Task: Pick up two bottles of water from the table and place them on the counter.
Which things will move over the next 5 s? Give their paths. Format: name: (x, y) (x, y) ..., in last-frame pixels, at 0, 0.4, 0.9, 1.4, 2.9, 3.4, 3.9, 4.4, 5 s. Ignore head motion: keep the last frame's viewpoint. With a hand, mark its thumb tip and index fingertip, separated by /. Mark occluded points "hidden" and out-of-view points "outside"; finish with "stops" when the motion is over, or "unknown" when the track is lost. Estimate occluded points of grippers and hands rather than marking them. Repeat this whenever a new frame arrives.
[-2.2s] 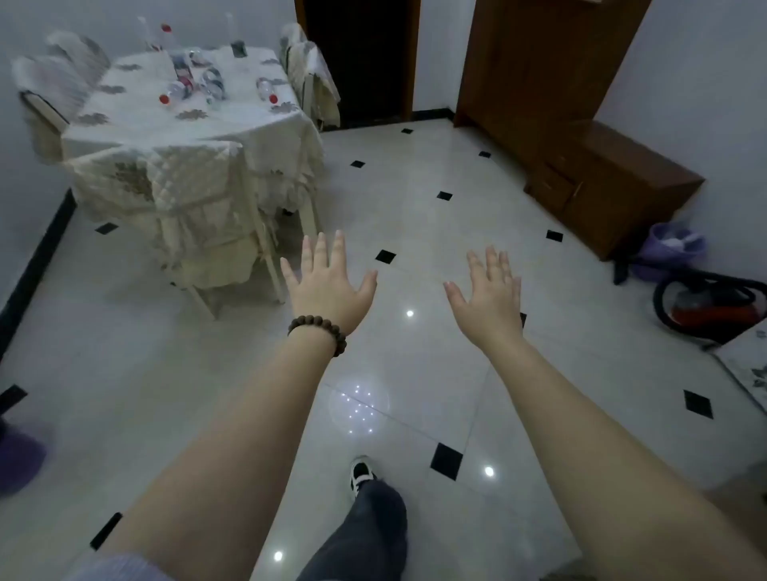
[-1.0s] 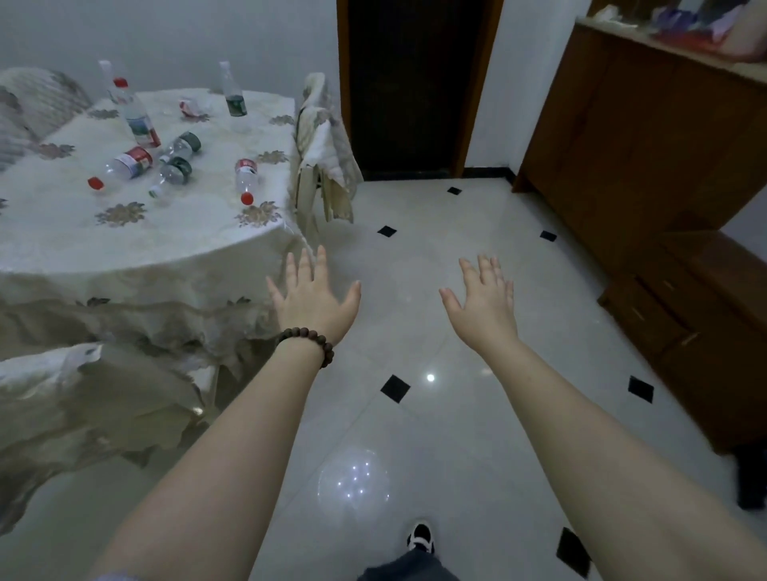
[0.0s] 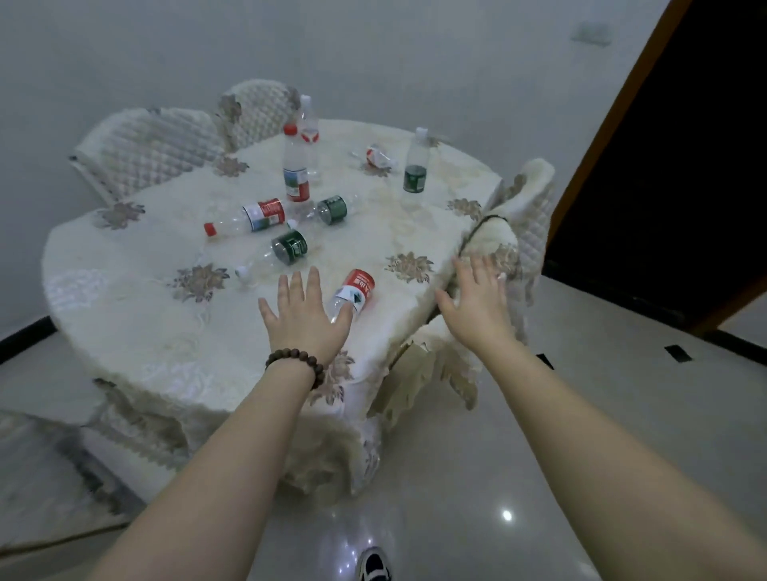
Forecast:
red-capped water bottle: (351, 296) (351, 296) (351, 296) (351, 296) (347, 288) (323, 280) (302, 317) outside hidden
green-label water bottle: (279, 253) (279, 253) (279, 253) (279, 257) (336, 259) (333, 236) (295, 258) (299, 542) hidden
left hand: (345, 299)/(311, 266) (309, 248)/(271, 228) (298, 251)/(254, 247) (304, 277)/(262, 279) (370, 261)/(331, 293) (346, 273)/(324, 287) (331, 296)/(311, 322) outside unknown
right hand: (438, 284)/(459, 253) (380, 221)/(387, 198) (319, 224)/(307, 201) (303, 251)/(280, 232) (360, 262)/(345, 247) (359, 243)/(345, 229) (336, 266)/(312, 246) (383, 510)/(318, 499) unknown

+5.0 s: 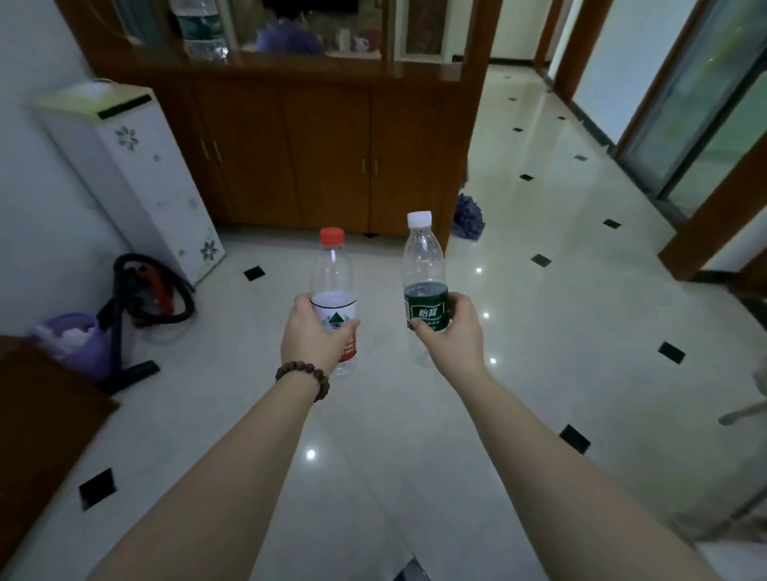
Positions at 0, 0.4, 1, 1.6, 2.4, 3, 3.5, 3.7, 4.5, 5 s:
red-capped water bottle: (334, 302) (296, 230) (299, 133) (245, 77) (216, 16) (222, 16) (220, 15) (221, 16) (225, 13) hidden
green-label water bottle: (425, 290) (384, 215) (363, 116) (287, 67) (253, 13) (237, 14) (233, 17) (233, 17) (237, 7) hidden
left hand: (356, 317)/(323, 304) (314, 244)/(287, 236) (314, 146)/(292, 143) (259, 88)/(238, 85) (227, 30)/(206, 25) (232, 34)/(213, 28) (230, 35)/(213, 30) (232, 36)/(211, 34) (209, 49)/(187, 47) (205, 106)/(182, 107)
right hand: (411, 319)/(437, 298) (378, 240)/(400, 221) (359, 139)/(372, 125) (286, 86)/(296, 73) (253, 29)/(259, 20) (238, 32)/(240, 24) (235, 37)/(236, 27) (234, 36)/(236, 26) (222, 42)/(218, 34) (205, 93)/(190, 91)

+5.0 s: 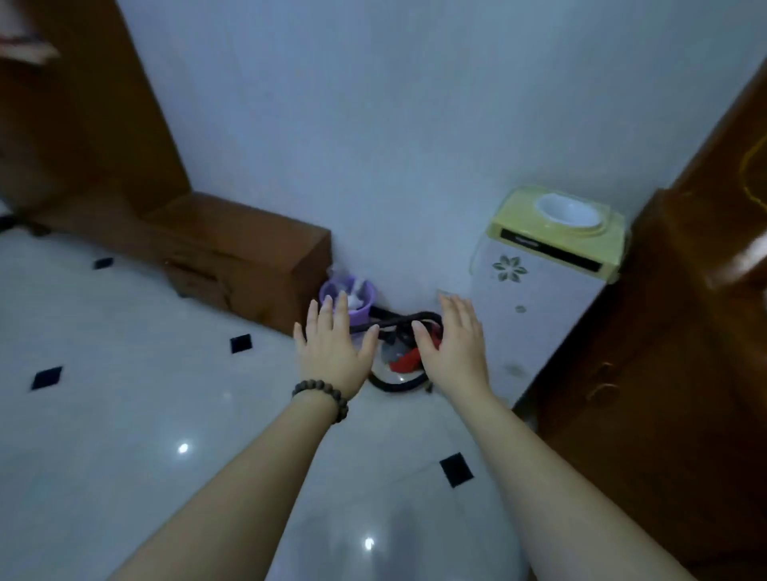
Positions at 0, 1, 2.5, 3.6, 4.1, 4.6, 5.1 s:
left hand: (374, 325)/(341, 291) outside unknown
right hand: (415, 320)/(442, 297) outside outside unknown

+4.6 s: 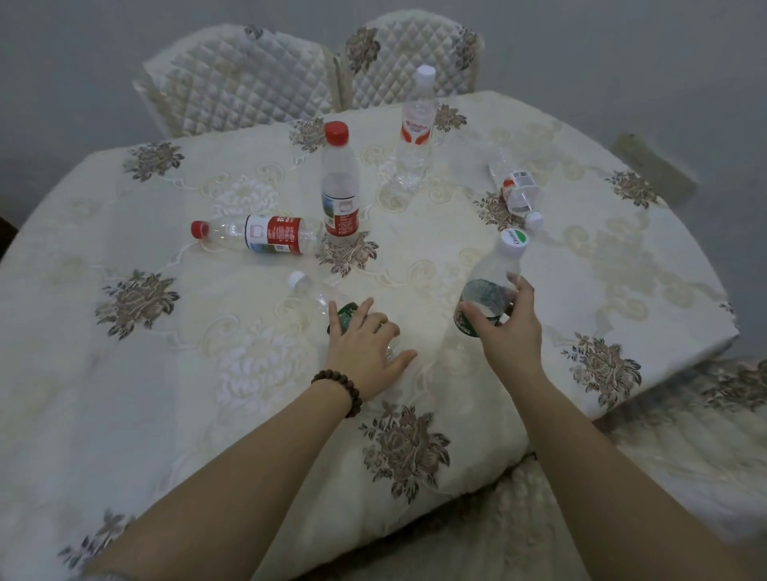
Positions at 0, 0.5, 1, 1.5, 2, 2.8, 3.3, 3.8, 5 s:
green-label water bottle: (339, 314) (308, 335) (295, 324) (89, 408) outside hidden hidden hidden hidden
green-label water bottle: (489, 294) (431, 310) (401, 311) (200, 366) outside hidden hidden hidden hidden
left hand: (414, 346)/(398, 333) (343, 343)/(276, 318) (318, 344)/(270, 321) (139, 424)/(19, 419) unknown
right hand: (465, 302)/(506, 273) (406, 321)/(450, 280) (377, 326)/(419, 279) (180, 399)/(208, 319) outside unknown

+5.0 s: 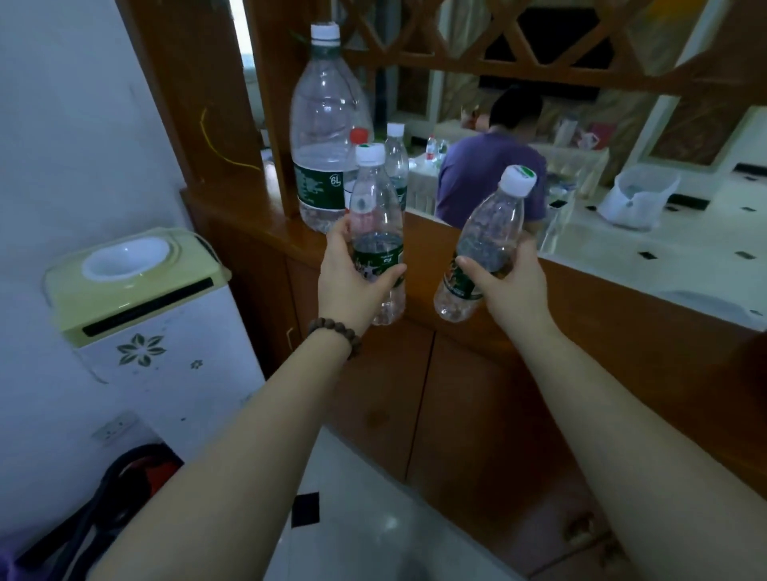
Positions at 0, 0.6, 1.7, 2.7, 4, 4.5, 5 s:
green-label water bottle: (376, 237) (406, 189) (419, 174) (406, 234) hidden hidden hidden
green-label water bottle: (483, 246) (452, 185) (448, 174) (434, 223) hidden hidden hidden
left hand: (405, 265)/(353, 216) (418, 222)/(378, 190) (422, 200)/(383, 175) (631, 512)/(621, 429) unknown
right hand: (459, 257)/(497, 228) (430, 203)/(450, 183) (444, 194)/(471, 176) outside unknown

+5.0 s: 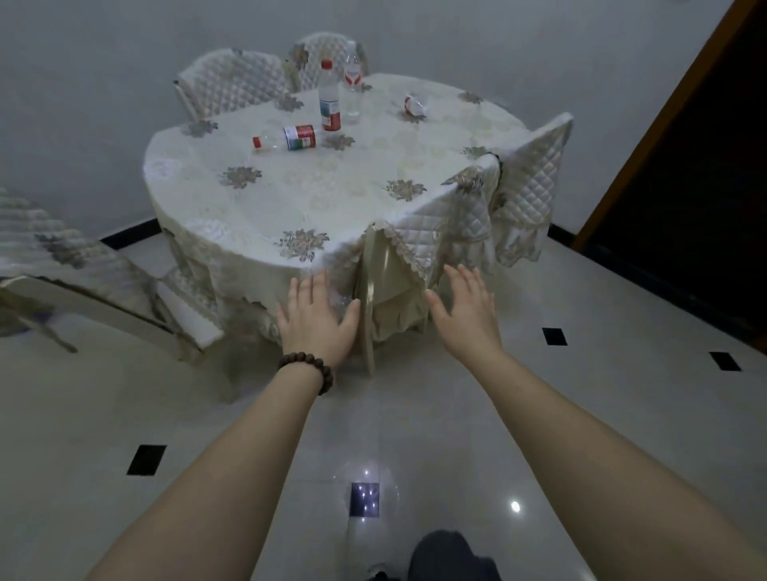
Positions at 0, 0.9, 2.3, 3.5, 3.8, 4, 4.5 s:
red-capped water bottle: (289, 139) (289, 139) (285, 138) (258, 128) (211, 139) (168, 174) (21, 363)
red-capped water bottle: (328, 101) (328, 101) (322, 100) (293, 97) (245, 106) (205, 128) (62, 265)
left hand: (353, 298)/(317, 264) (310, 140)/(287, 124) (311, 131)/(309, 143) (272, 135)/(245, 119) (237, 139)/(200, 125) (205, 170)/(154, 162) (82, 318)/outside
right hand: (430, 288)/(449, 265) (353, 122)/(361, 114) (316, 102)/(332, 91) (288, 99)/(302, 85) (243, 110)/(250, 93) (205, 136)/(205, 115) (68, 271)/(34, 245)

